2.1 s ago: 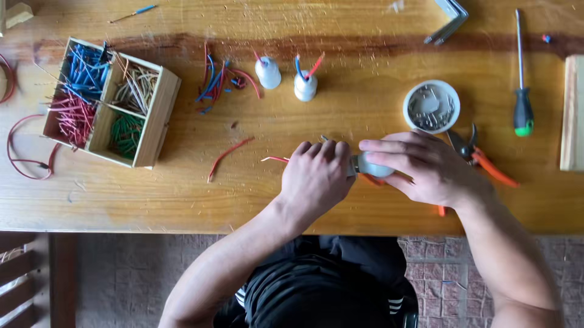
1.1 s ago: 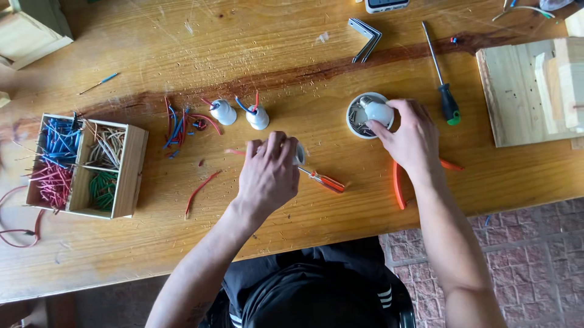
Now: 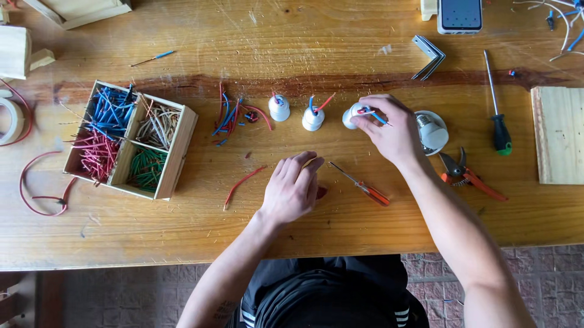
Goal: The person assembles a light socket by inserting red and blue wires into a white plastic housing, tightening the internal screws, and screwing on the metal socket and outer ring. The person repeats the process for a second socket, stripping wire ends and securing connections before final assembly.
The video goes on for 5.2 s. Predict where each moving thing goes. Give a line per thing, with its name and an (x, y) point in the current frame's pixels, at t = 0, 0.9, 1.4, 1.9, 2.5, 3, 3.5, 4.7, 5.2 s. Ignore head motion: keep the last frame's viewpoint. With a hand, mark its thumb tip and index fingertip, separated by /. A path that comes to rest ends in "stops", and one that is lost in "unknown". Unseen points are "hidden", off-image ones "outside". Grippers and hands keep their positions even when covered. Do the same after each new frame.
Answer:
white socket with red and blue wires: (356, 117) outside stops
white socket with red and blue wires: (279, 108) (279, 108) (319, 112) (319, 116) (303, 99) (286, 76) (275, 62) (280, 60) (276, 62)
small orange screwdriver: (365, 188) (335, 119) (330, 106) hidden hidden hidden hidden hidden hidden
left hand: (311, 171)/(320, 158) (252, 53)/(217, 16) (288, 84)/(287, 48) (281, 81)/(291, 44) (251, 47)/(259, 16) (218, 11)/outside outside outside outside
right hand: (352, 120)/(359, 103) (334, 131)/(338, 116) (324, 87)/(321, 72) (316, 69)/(292, 77) (266, 24)/(257, 31) (229, 4)/outside outside (210, 8)/outside outside

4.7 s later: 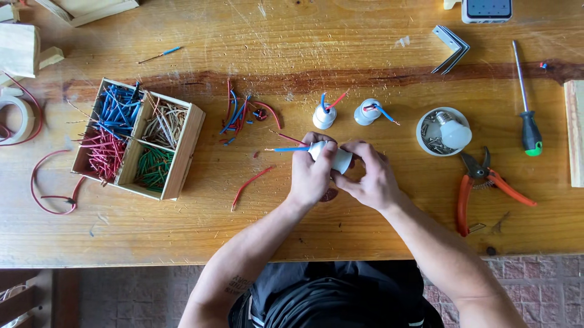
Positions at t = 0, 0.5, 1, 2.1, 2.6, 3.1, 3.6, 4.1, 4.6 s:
white socket with red and blue wires: (329, 156) (329, 159) (330, 159) (325, 162) (328, 181) (326, 173) (316, 159) (313, 163) (312, 154)
left hand: (326, 143)/(326, 147) (330, 156)/(330, 150) (329, 150)/(333, 148) (313, 147)/(322, 156) (337, 196)/(355, 181) (345, 165)/(339, 177) (310, 138)/(317, 149) (322, 150)/(321, 156) (304, 130)/(314, 142)
right hand: (332, 173)/(346, 149) (340, 164)/(330, 156) (335, 171)/(340, 154) (335, 169)/(332, 162) (336, 202)/(326, 203) (316, 190)/(333, 192) (327, 158)/(308, 158) (321, 161)/(319, 166) (318, 166)/(322, 143)

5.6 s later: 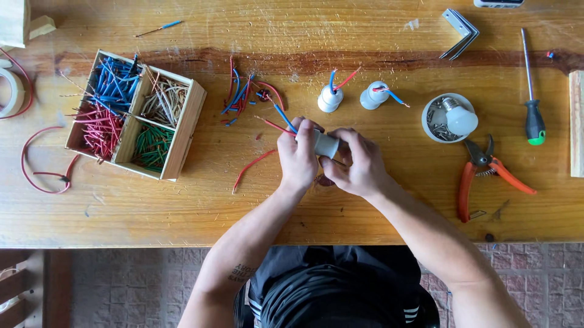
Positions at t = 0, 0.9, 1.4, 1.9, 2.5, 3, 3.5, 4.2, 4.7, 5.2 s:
white socket with red and blue wires: (320, 143) (321, 150) (325, 141) (329, 146) (321, 142) (325, 152) (335, 147) (326, 145) (325, 134) (340, 150)
left hand: (306, 119)/(320, 132) (341, 167)/(334, 137) (327, 126)/(331, 128) (328, 132)/(330, 134) (311, 127)/(325, 127) (322, 138)/(328, 134) (341, 162)/(335, 125) (337, 148)/(329, 139) (332, 131)/(328, 124) (316, 177)/(318, 156)
right hand: (319, 158)/(329, 133) (339, 146)/(330, 157) (328, 153)/(340, 133) (330, 161)/(343, 140) (320, 161)/(329, 136) (338, 142)/(333, 163) (350, 128)/(340, 163) (331, 165)/(328, 156) (328, 140)/(335, 123) (341, 162)/(333, 140)

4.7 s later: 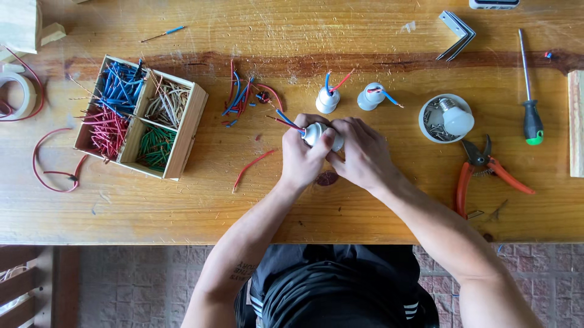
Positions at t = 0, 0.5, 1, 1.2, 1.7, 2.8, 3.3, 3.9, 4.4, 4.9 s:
white socket with red and blue wires: (322, 137) (336, 152) (328, 188) (328, 182) (322, 172) hidden hidden (331, 144) (342, 135) (336, 144)
left hand: (330, 133)/(325, 126) (311, 178)/(314, 157) (322, 200)/(319, 177) (328, 189)/(311, 178) (321, 172)/(308, 165) (325, 159)/(315, 156) (320, 135)/(307, 141) (326, 134)/(317, 136) (331, 131)/(324, 133) (336, 149)/(329, 128)
right hand: (326, 142)/(332, 125) (336, 163)/(329, 142) (321, 209)/(326, 210) (325, 202)/(331, 201) (319, 181)/(318, 178) (324, 181)/(332, 185) (321, 142)/(323, 144) (332, 138)/(332, 131) (338, 146)/(342, 127) (333, 147)/(336, 134)

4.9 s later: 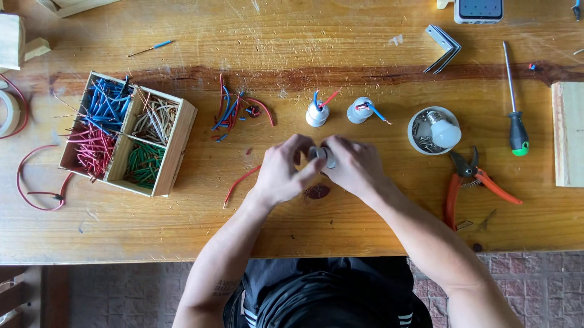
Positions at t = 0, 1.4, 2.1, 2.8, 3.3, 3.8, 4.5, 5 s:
white socket with red and blue wires: (327, 157) (338, 152) (331, 152) (321, 160) (320, 154) (320, 151) stops
white plastic outer ring: (316, 155) (304, 140) (305, 135) stops
left hand: (325, 164)/(319, 142) (312, 148)/(302, 124) (330, 216)/(319, 218) (324, 169)/(324, 145) (311, 150)/(321, 136) (308, 146)/(318, 135) (309, 147)/(309, 140) (316, 147)/(316, 139)
right hand: (323, 159)/(326, 147) (329, 160)/(335, 141) (329, 167)/(328, 141) (333, 154)/(321, 156) (325, 162)/(325, 142) (322, 164)/(327, 139) (334, 153)/(328, 136) (324, 161)/(332, 136)

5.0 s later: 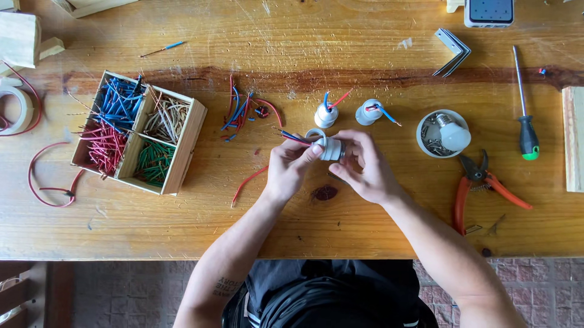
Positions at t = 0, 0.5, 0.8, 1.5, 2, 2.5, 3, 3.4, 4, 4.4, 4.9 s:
white socket with red and blue wires: (330, 149) (330, 149) (333, 149) (333, 148) (332, 150) (319, 139) (320, 141) (322, 145) (335, 151) (333, 153) (333, 148)
left hand: (326, 148)/(326, 141) (325, 151)/(320, 137) (327, 152)/(325, 137) (327, 151)/(325, 136) (327, 150)/(325, 136) (314, 139)/(313, 127) (312, 137)/(312, 127) (313, 140)/(314, 131) (336, 167)/(328, 140) (335, 161)/(325, 142) (317, 152)/(300, 119)
right hand: (333, 163)/(342, 138) (335, 161)/(340, 135) (338, 159)/(334, 138) (337, 159)/(332, 135) (341, 159)/(333, 136) (333, 160)/(346, 138) (346, 154)/(352, 147) (353, 161)/(358, 151) (335, 165)/(339, 144) (332, 166)/(339, 146) (340, 162)/(345, 146)

